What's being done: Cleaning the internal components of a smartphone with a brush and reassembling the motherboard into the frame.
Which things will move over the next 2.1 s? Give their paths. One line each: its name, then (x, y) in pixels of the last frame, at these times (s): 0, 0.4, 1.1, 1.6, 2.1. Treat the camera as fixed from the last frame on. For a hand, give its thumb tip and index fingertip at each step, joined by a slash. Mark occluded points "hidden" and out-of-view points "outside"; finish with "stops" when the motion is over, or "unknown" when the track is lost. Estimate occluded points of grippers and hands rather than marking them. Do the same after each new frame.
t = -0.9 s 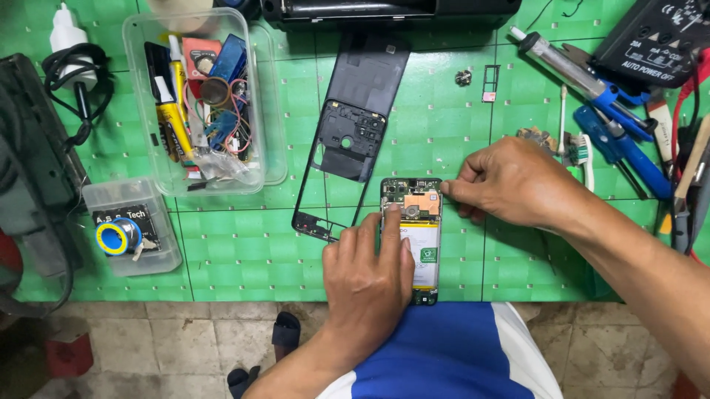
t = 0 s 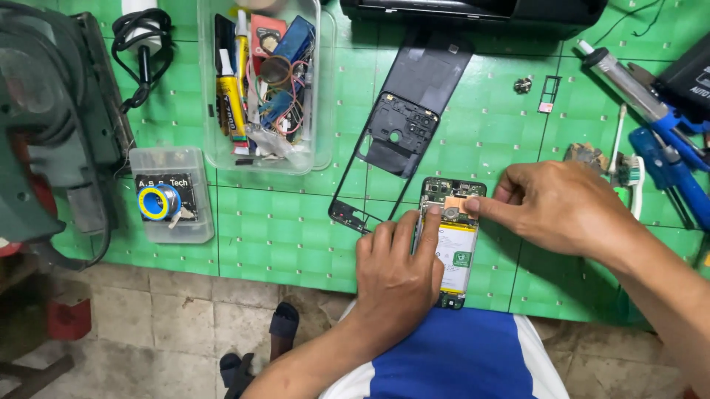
left hand: (427, 249)/(436, 206) (425, 245)/(432, 206) (423, 222)/(426, 184) (421, 216)/(425, 184) (418, 229)/(423, 195)

